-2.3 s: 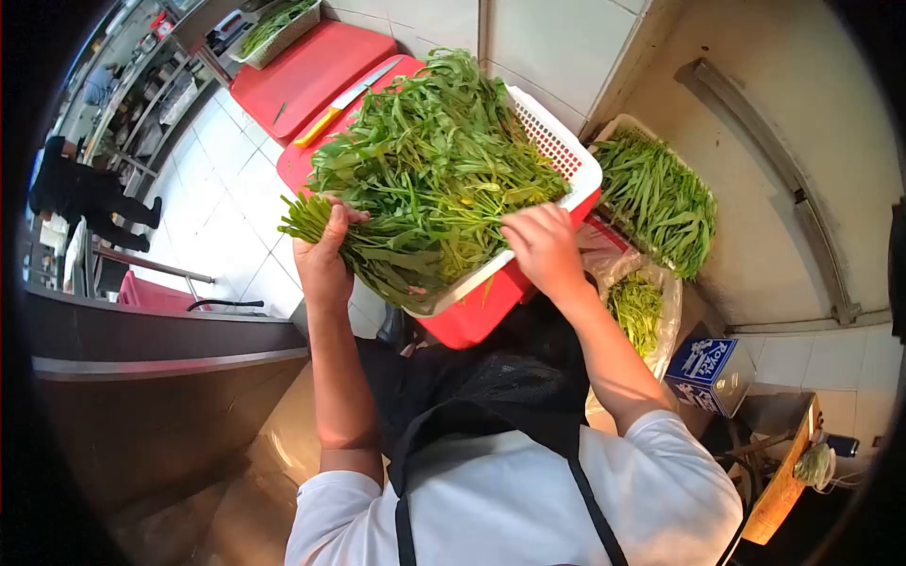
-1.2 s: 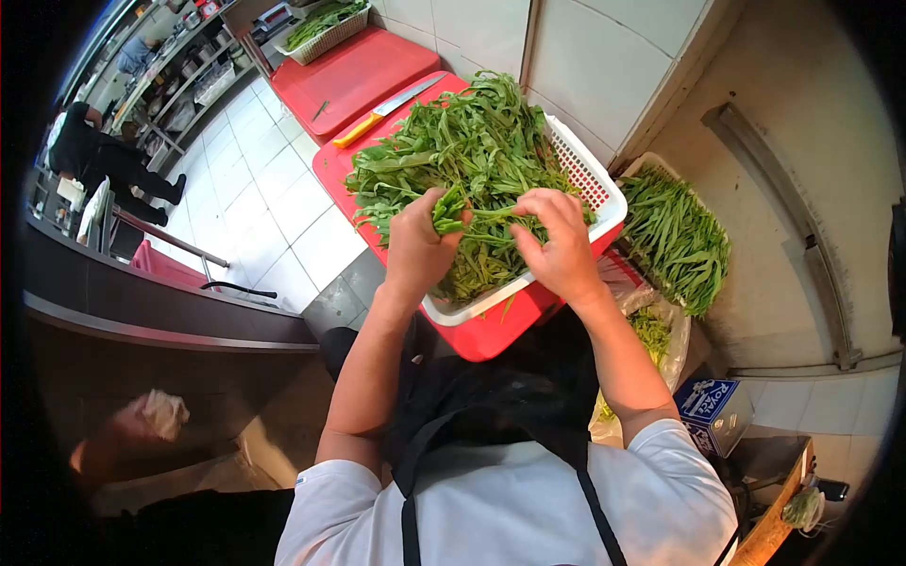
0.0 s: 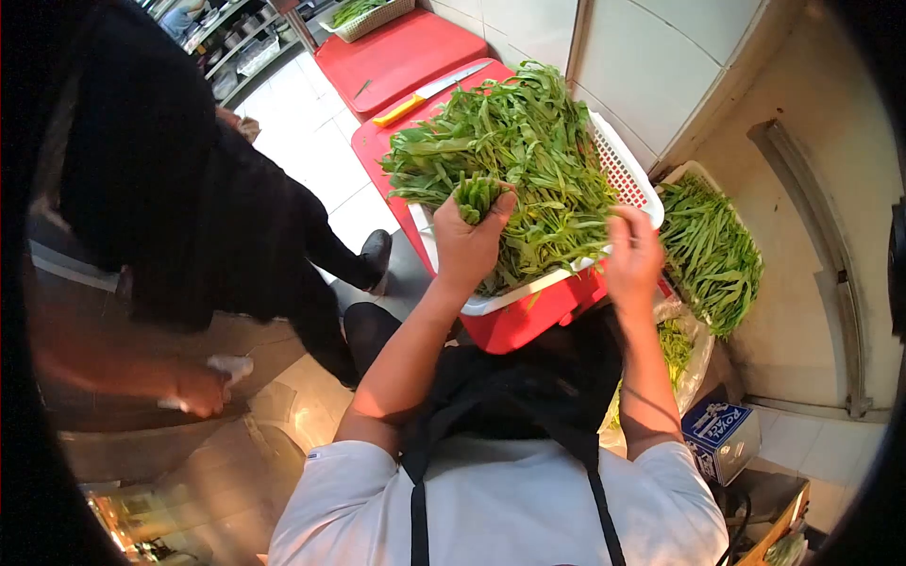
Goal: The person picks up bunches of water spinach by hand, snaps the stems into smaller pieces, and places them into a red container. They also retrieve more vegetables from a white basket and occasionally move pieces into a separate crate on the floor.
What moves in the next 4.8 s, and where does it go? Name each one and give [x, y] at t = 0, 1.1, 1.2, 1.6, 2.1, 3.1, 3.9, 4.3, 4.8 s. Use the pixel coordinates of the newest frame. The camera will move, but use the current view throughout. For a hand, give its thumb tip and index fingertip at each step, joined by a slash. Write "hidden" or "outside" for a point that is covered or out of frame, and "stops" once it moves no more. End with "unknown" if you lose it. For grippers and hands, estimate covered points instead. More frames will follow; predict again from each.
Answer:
bunch of water spinach: [476, 209] [496, 234] [479, 230] [472, 229] [465, 226] [385, 208] [414, 225] [428, 224] [436, 230]
left hand: [512, 198]/[504, 192] [521, 222]/[521, 213] [500, 216]/[501, 204] [497, 218]/[495, 194] [478, 200]/[491, 189] [299, 181]/[319, 179] [347, 184]/[365, 187] [376, 177]/[390, 177] [396, 186]/[403, 184]
right hand: [614, 219]/[614, 208] [528, 224]/[530, 200] [508, 221]/[510, 201] [500, 221]/[500, 213] [501, 228]/[496, 218] [573, 203]/[580, 188] [610, 155]/[612, 158] [572, 157]/[576, 146] [569, 173]/[576, 166]

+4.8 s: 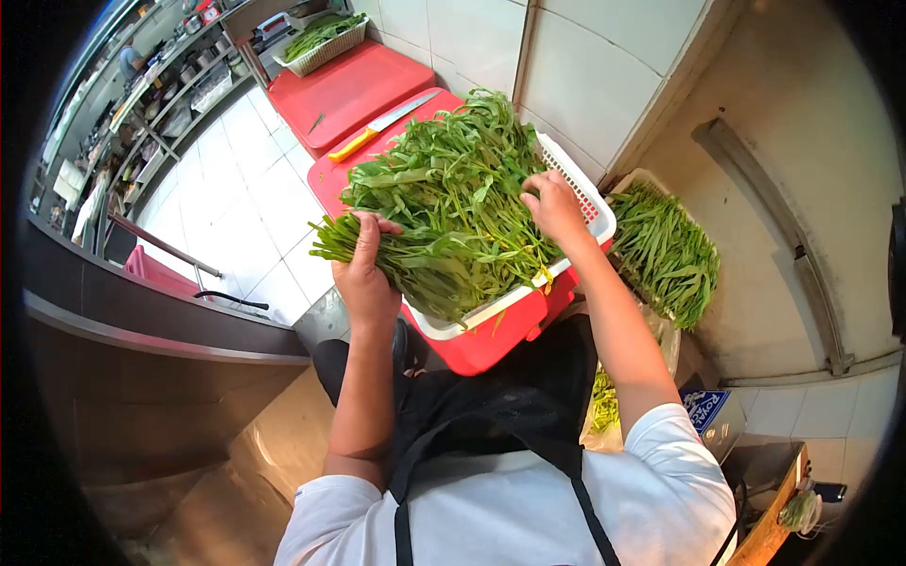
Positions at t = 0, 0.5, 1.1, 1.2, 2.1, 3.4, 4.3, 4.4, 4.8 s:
bunch of water spinach: [405, 259] [400, 262] [407, 262] [410, 262] [454, 203] [448, 206] [436, 236] [434, 238] [426, 239]
left hand: [364, 219]/[370, 217] [364, 225]/[367, 220] [368, 224]/[374, 222] [372, 222]/[377, 221] [484, 194]/[481, 181] [497, 201]/[488, 198] [427, 188]/[431, 177] [416, 188]/[421, 171] [396, 190]/[401, 183]
right hand: [523, 194]/[529, 187] [519, 189]/[522, 183] [551, 182]/[555, 171] [532, 206]/[535, 199] [522, 194]/[524, 171] [507, 200]/[508, 195] [682, 338]/[683, 343] [681, 344]/[681, 350] [669, 345]/[672, 347]

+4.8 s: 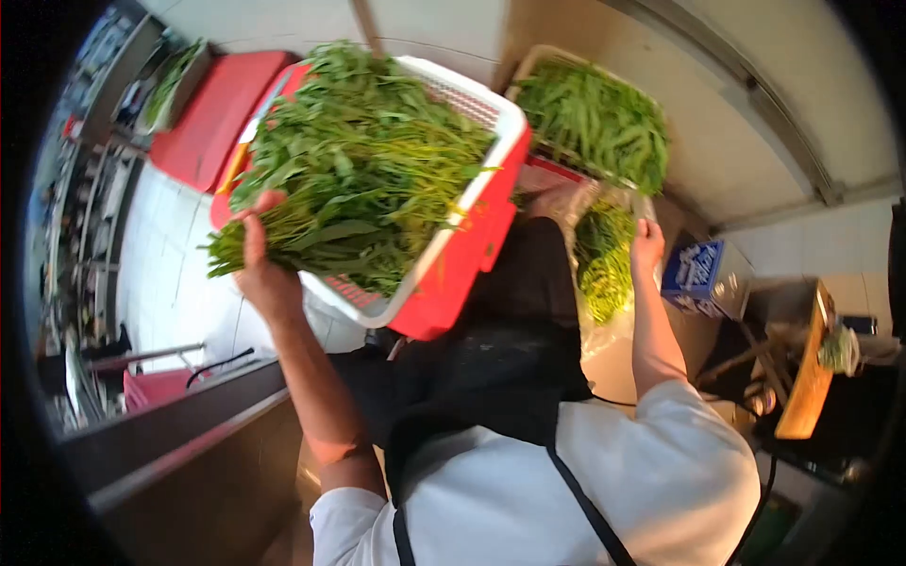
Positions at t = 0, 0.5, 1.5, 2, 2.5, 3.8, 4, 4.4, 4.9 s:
bunch of water spinach: [304, 245] [268, 270] [299, 237] [269, 220] [306, 229] [320, 265] [323, 265] [323, 270] [348, 255]
left hand: [248, 217]/[252, 204] [217, 253]/[214, 243] [320, 218]/[303, 212] [293, 216]/[290, 176] [327, 223]/[325, 192] [338, 253]/[334, 249] [344, 252]/[339, 250] [343, 256]/[337, 250] [367, 240]/[358, 224]
right hand: [640, 219]/[645, 219] [416, 153]/[415, 142] [360, 162]/[356, 143] [354, 176]/[342, 160] [358, 186]/[358, 180] [411, 187]/[411, 180] [393, 194]/[393, 184] [384, 200]/[391, 195] [375, 238]/[385, 222]

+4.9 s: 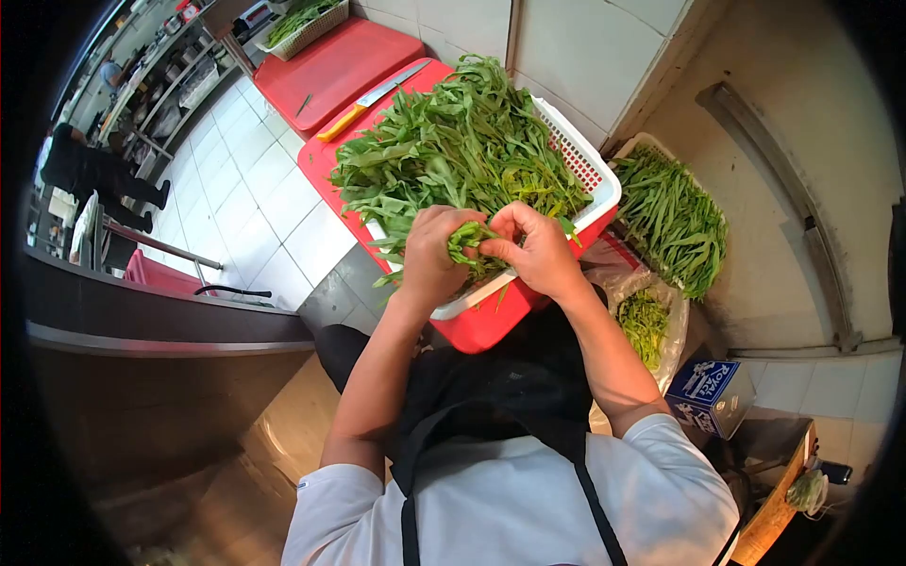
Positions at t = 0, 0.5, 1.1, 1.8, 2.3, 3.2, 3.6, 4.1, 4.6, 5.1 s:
bunch of water spinach: [453, 243] [431, 223] [437, 236] [411, 239] [398, 240] [439, 239] [453, 245] [400, 243] [418, 248] [412, 245]
left hand: [474, 238]/[477, 221] [453, 216]/[442, 210] [471, 229]/[461, 214] [426, 217]/[420, 207] [379, 212]/[372, 198] [457, 240]/[469, 211] [484, 231]/[478, 220] [392, 214]/[379, 201] [434, 230]/[433, 226] [433, 237]/[425, 219]
right hand: [484, 239]/[497, 230] [508, 214]/[508, 192] [490, 221]/[485, 210] [648, 229]/[650, 230] [581, 252]/[586, 245] [491, 231]/[491, 215] [500, 228]/[498, 221] [669, 279]/[672, 277] [540, 229]/[546, 224] [511, 212]/[519, 186]

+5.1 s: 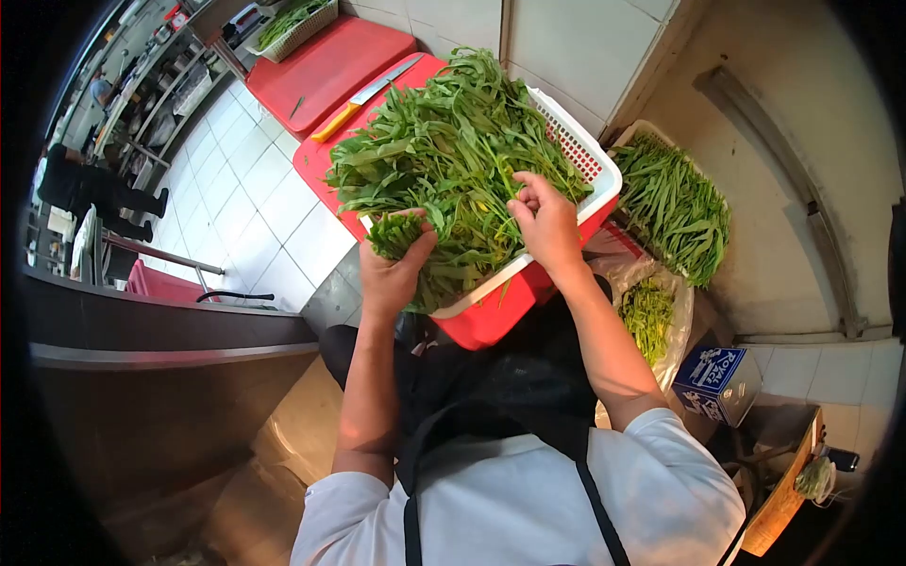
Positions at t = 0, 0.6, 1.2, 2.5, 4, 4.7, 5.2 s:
bunch of water spinach: [411, 243] [443, 221] [391, 229] [448, 231] [418, 220] stops
left hand: [431, 235]/[422, 217] [465, 222]/[474, 188] [396, 201]/[381, 193] [471, 227]/[477, 205] [427, 193]/[425, 183] [416, 193]/[405, 183] [422, 192]/[414, 181]
right hand: [510, 205]/[517, 179] [492, 208]/[495, 196] [509, 193]/[511, 179] [496, 214]/[494, 203] [478, 196]/[476, 204] [494, 185]/[501, 189] [471, 210]/[470, 194]

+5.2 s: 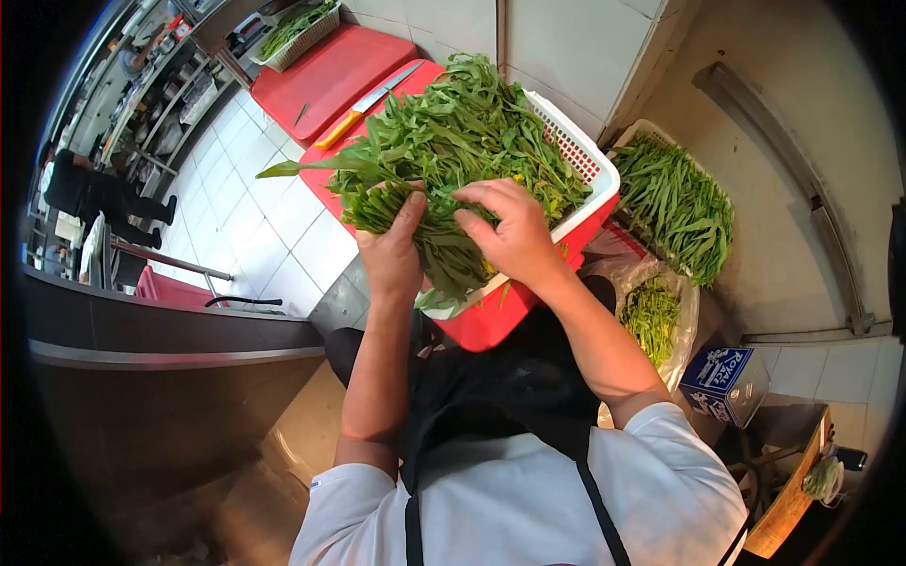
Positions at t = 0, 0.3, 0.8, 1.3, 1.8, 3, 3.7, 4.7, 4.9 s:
bunch of water spinach: [418, 224] [394, 235] [435, 219] [404, 228] [333, 231] [423, 240] [453, 258] [567, 134] [600, 152]
yellowed water spinach leaf: [490, 266] [523, 251] [569, 230] [605, 214] hidden hidden hidden hidden hidden
left hand: [416, 197]/[409, 186] [406, 211]/[399, 204] [455, 217]/[460, 190] [406, 195]/[398, 192] [266, 217]/[275, 206] [435, 213]/[426, 194] [504, 220]/[520, 165] [364, 186]/[345, 162] [456, 139]/[420, 94]
right hand: [464, 213]/[462, 198] [483, 192]/[485, 183] [484, 201]/[484, 193] [635, 179]/[632, 179] [627, 283]/[633, 277] [451, 220]/[447, 210] [494, 211]/[430, 180] [643, 136]/[639, 124] [651, 118]/[650, 116]

